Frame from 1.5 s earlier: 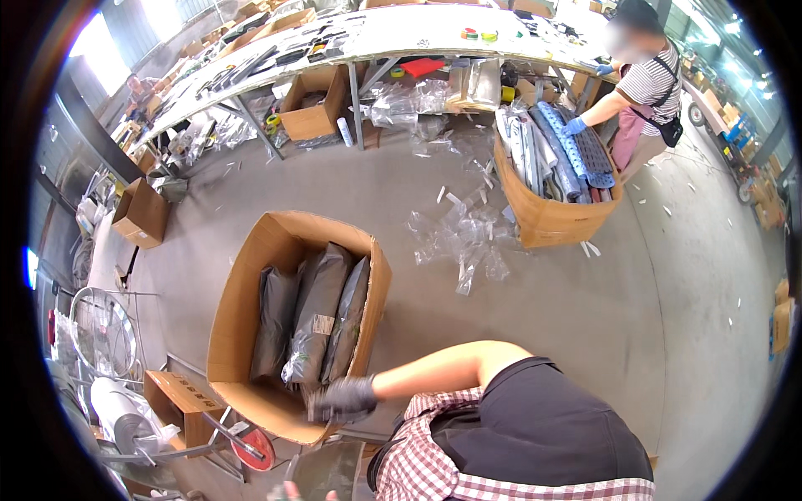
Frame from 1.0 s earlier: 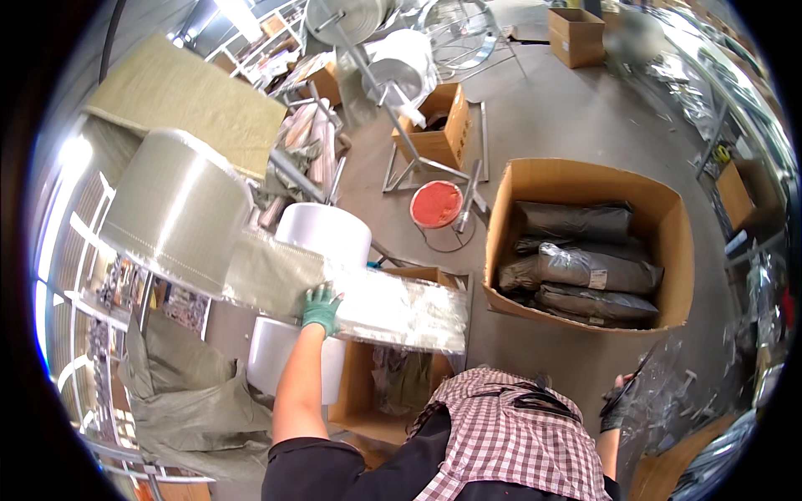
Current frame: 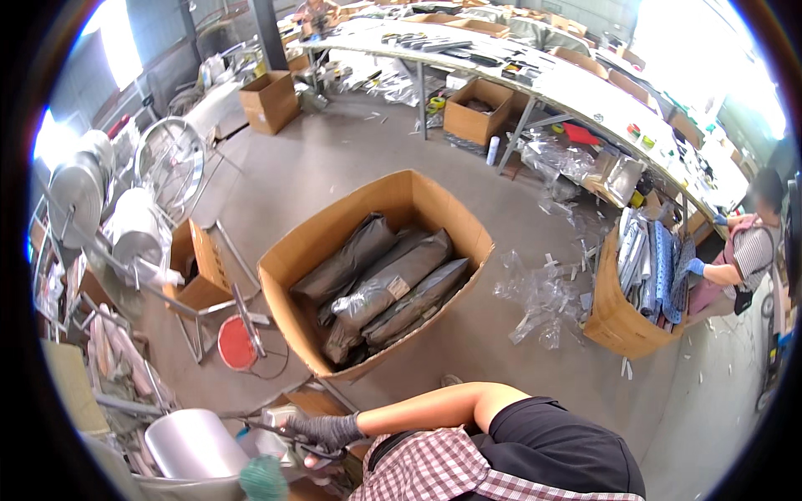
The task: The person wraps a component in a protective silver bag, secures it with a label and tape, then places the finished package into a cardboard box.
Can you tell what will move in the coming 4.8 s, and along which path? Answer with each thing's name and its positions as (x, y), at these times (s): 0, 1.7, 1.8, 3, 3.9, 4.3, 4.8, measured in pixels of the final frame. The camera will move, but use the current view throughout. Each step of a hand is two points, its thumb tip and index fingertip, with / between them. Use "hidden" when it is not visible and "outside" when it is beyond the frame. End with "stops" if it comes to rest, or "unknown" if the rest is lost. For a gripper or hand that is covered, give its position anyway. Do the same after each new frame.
silver woven bag: (278, 438) (370, 326) (369, 329) (406, 306) (501, 204) (601, 134) (597, 106)
black scissors: (291, 436) (375, 411) (372, 413) (380, 399) (514, 235) (615, 148) (613, 108)
left hand: (287, 463)/(275, 456) (313, 388)/(292, 376) (313, 391)/(288, 376) (341, 416)/(351, 365) (491, 242)/(485, 242) (573, 174)/(563, 161) (557, 121)/(559, 124)
right hand: (308, 461)/(276, 422) (368, 413)/(363, 418) (363, 415)/(358, 418) (373, 406)/(365, 409) (501, 255)/(484, 229) (603, 145)/(589, 147) (612, 108)/(608, 109)

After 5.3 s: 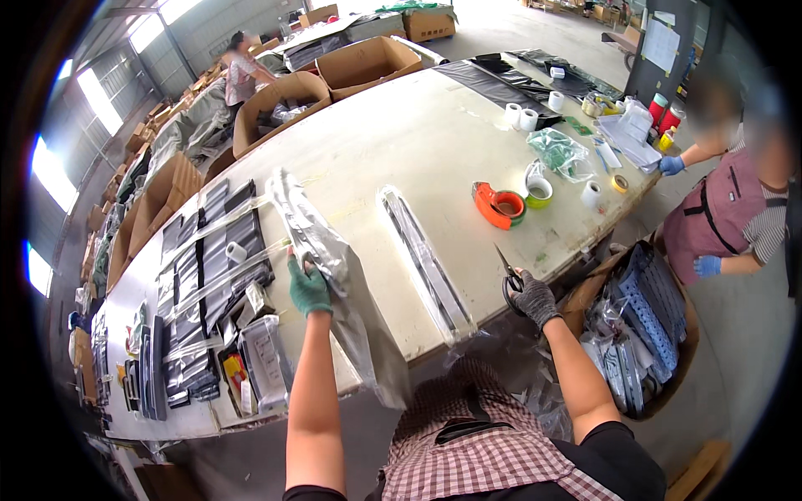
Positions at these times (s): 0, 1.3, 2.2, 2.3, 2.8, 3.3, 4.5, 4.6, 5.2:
silver woven bag: (338, 286) (360, 229) (338, 222) (337, 226) (340, 222) (352, 227) (339, 241) stops
black scissors: (513, 283) (502, 248) stops
long component in clear plastic: (426, 266) (485, 333) (428, 338) (433, 341) (487, 338) (413, 357) hidden hidden hidden
left hand: (304, 263)/(287, 246) (430, 322)/(421, 287) (371, 304)/(376, 309) (373, 310)/(378, 311) (373, 303)/(369, 284) (385, 333)/(370, 309) (235, 367)/(234, 371) (239, 368)/(233, 374) (244, 365)/(243, 369)
right hand: (511, 289)/(516, 267) (502, 376)/(500, 358) (509, 366)/(491, 333) (512, 369)/(494, 336) (509, 332)/(483, 353) (418, 318)/(441, 322) (458, 329)/(465, 318) (450, 325)/(458, 314) (447, 317)/(449, 311)

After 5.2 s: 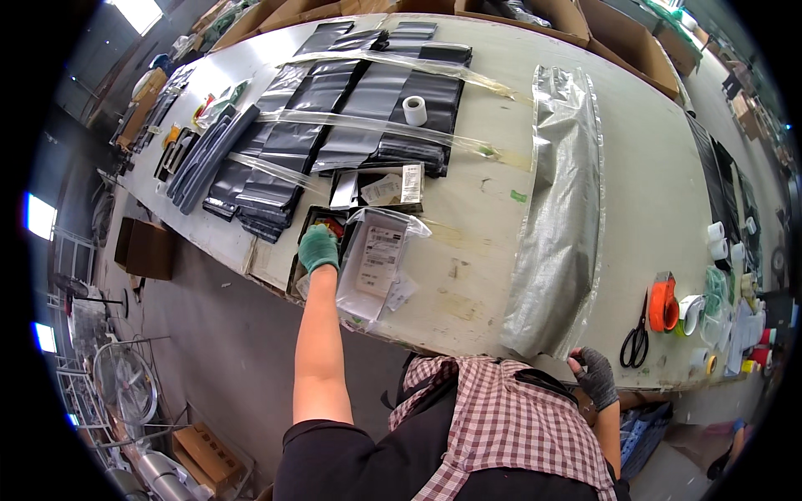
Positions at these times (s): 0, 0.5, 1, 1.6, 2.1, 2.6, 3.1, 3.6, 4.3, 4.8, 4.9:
silver woven bag: (559, 215) (559, 215) (559, 215) (559, 215) (568, 226) (566, 208) (570, 216) (576, 178) (568, 165) (581, 296) (590, 309)
red card: (331, 229) (395, 246) (534, 337) (536, 352) (575, 374) hidden hidden hidden hidden hidden hidden
orange tape dispenser: (663, 304) (663, 304) (663, 304) (663, 304) (663, 304) (663, 304) (663, 304) (663, 304) (659, 297) (621, 404) (591, 414)
left hand: (328, 229)/(322, 231) (387, 249)/(386, 251) (321, 287)/(312, 276) (311, 280)/(305, 280) (524, 350)/(532, 331) (540, 343)/(575, 332) (495, 297)/(522, 287) (525, 241)/(530, 252) (547, 217)/(571, 225) (573, 390)/(586, 389) (577, 391)/(580, 392)
right hand: (570, 361)/(573, 355) (557, 334)/(564, 316) (527, 335)/(524, 330) (533, 350)/(528, 346) (565, 372)/(570, 353) (535, 321)/(542, 308) (580, 352)/(580, 340) (589, 266)/(576, 270) (636, 290)/(649, 292) (612, 408)/(611, 397) (569, 418)/(569, 410)

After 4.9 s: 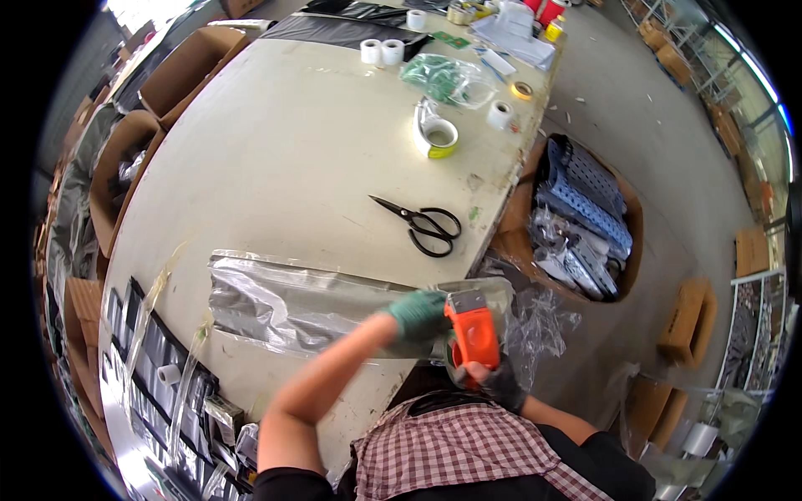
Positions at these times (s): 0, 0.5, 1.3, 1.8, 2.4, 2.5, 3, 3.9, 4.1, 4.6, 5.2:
silver woven bag: (345, 309) (377, 321) (366, 319) (379, 310) (348, 302) (350, 296) (352, 296) (322, 300) (318, 295) (279, 261) (281, 261)
orange tape dispenser: (472, 336) (446, 352) (452, 366) (503, 327) (531, 296) (515, 346) (517, 321) (435, 184) stops
left hand: (446, 329)/(455, 315) (447, 303)/(441, 300) (431, 340)/(447, 298) (430, 348)/(454, 316) (421, 313)/(431, 269) (424, 301)/(430, 254) (426, 281)/(425, 233) (334, 349)/(342, 327) (334, 355)/(345, 330) (283, 315)/(289, 322) (287, 305)/(318, 270)
right hand: (465, 361)/(460, 352) (434, 377)/(433, 369) (485, 329)/(456, 331) (542, 305)/(495, 310) (592, 307)/(526, 284) (557, 356)/(512, 327) (530, 333)/(508, 324) (387, 281)/(357, 289) (390, 294)/(361, 306) (323, 264)/(342, 274) (340, 238)/(344, 234)

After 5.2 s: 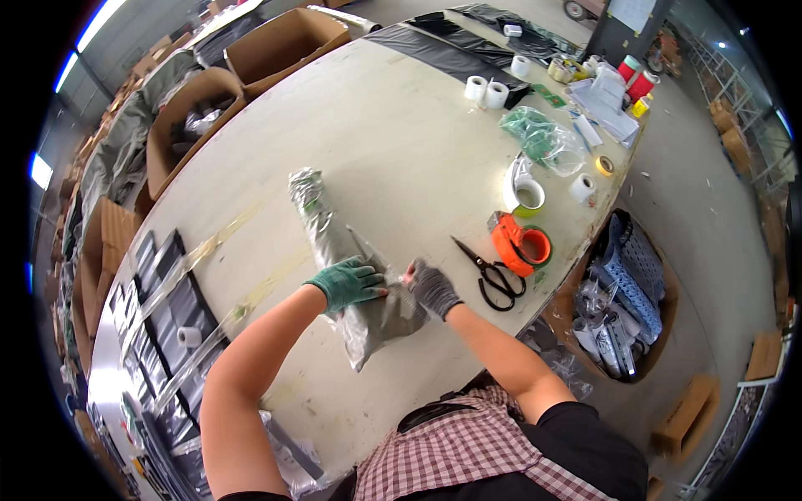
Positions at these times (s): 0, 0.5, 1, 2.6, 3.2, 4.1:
silver woven bag: (351, 269) (409, 318) (461, 358) (464, 369) (473, 374) (462, 351)
white tape dispenser with yellow tape: (524, 188) (525, 191) (492, 388) (469, 419) (556, 355) (586, 380)
left hand: (343, 312)/(386, 289) (441, 363)/(456, 329) (498, 340)/(494, 347) (458, 388)/(481, 358) (466, 390)/(493, 356) (475, 380)/(493, 342)
right hand: (414, 265)/(419, 261) (516, 211)/(520, 208) (471, 426)/(477, 407) (510, 395)/(477, 391) (604, 342)/(553, 330) (632, 378)/(578, 352)

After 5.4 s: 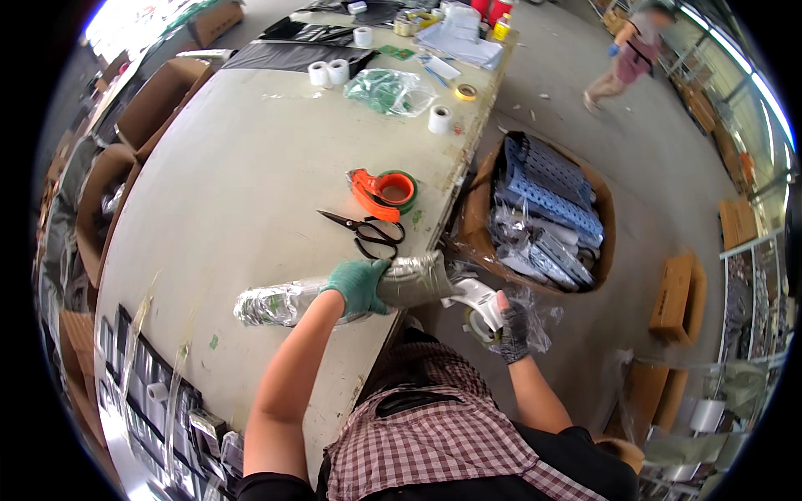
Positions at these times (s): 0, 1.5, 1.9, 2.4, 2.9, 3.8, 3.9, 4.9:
silver woven bag: (345, 292) (237, 332) (198, 345) (198, 345) (210, 353) (230, 338) (230, 338) (247, 336)
white tape dispenser with yellow tape: (479, 308) (313, 227) stops
white shipping label: hidden (267, 454) (228, 369) (230, 373) (232, 395) (204, 316) (219, 318) (239, 329)
white label backing paper: hidden hidden hidden hidden hidden (348, 481) (438, 498) hidden
left hand: (386, 313)/(385, 264) (293, 471)/(291, 471) (270, 412)/(260, 411) (250, 421)/(258, 415) (259, 421)/(260, 418) (356, 493)/(358, 489) outside (264, 330)/(232, 345)
right hand: (498, 296)/(490, 302) (283, 352)/(248, 315) (245, 388)/(251, 389) (243, 389)/(247, 386) (246, 399)/(232, 376) (213, 294)/(214, 298) (242, 306)/(226, 318) (264, 326)/(259, 323)

